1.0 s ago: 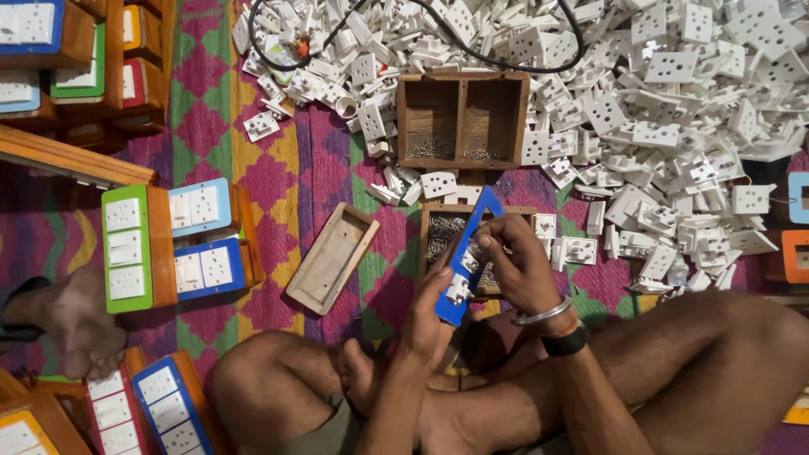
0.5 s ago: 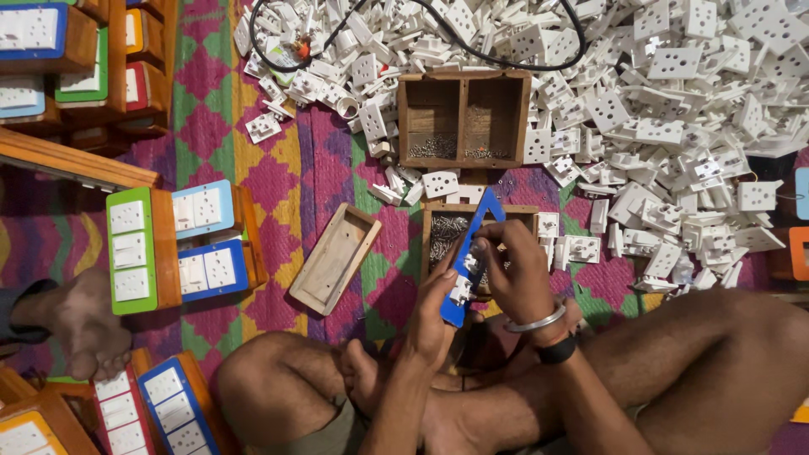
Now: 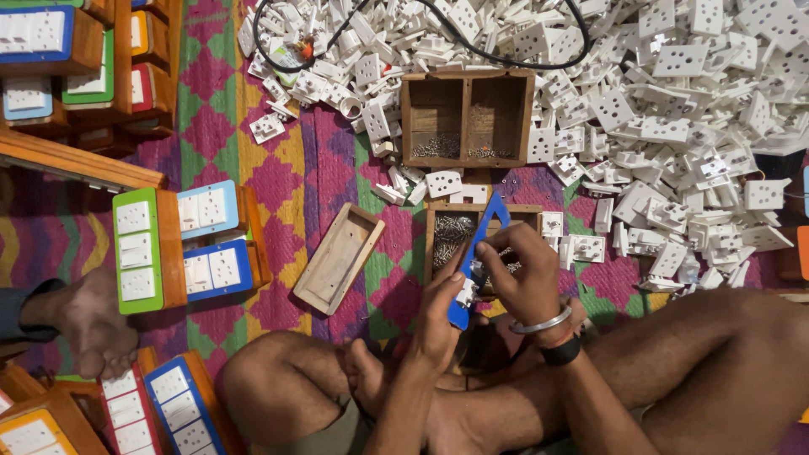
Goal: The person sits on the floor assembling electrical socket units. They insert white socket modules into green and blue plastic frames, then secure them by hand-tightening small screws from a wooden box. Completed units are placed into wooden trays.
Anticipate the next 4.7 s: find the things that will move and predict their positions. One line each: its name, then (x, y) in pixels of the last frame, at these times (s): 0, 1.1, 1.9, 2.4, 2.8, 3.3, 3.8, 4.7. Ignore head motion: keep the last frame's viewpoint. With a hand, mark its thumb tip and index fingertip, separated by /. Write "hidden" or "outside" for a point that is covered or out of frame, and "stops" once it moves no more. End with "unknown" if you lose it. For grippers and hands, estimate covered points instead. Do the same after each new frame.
left hand: (458, 276)/(470, 241) (461, 276)/(475, 245) (440, 265)/(456, 242) (448, 268)/(457, 259) (452, 269)/(458, 260) (455, 271)/(460, 261) (460, 272)/(465, 265) (469, 277)/(471, 265)
right hand: (484, 244)/(492, 243) (510, 234)/(522, 227) (505, 270)/(514, 269) (479, 256)/(481, 251) (478, 256)/(481, 252) (473, 263)/(478, 257) (483, 251)/(496, 242) (498, 243)/(498, 246)

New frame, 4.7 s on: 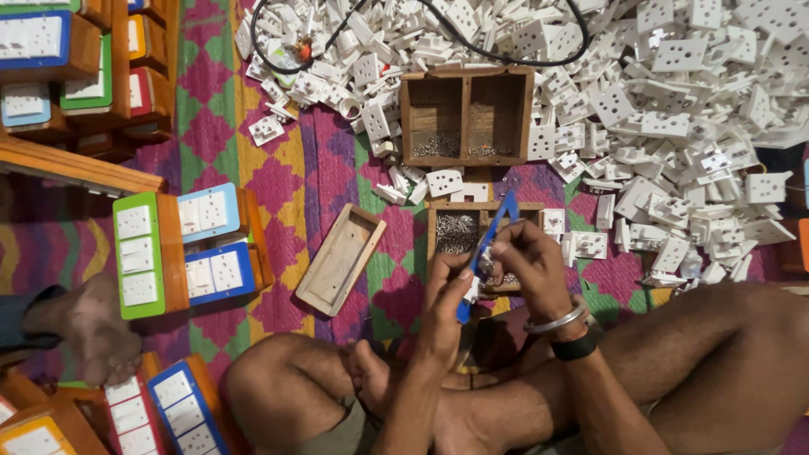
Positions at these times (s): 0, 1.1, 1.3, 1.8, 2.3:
blue plastic socket frame: (487, 257) (468, 246) (473, 247) (484, 274) (421, 236)
white socket module: (568, 167) (588, 156) (560, 178) (506, 260) (426, 222)
left hand: (473, 276)/(475, 264) (477, 282)/(428, 226) (473, 288)/(434, 226) (479, 301)/(461, 239) (426, 275)/(378, 223)
right hand: (501, 242)/(501, 244) (591, 157)/(607, 148) (586, 189)/(577, 178) (515, 252)/(503, 231) (466, 266)/(453, 247)

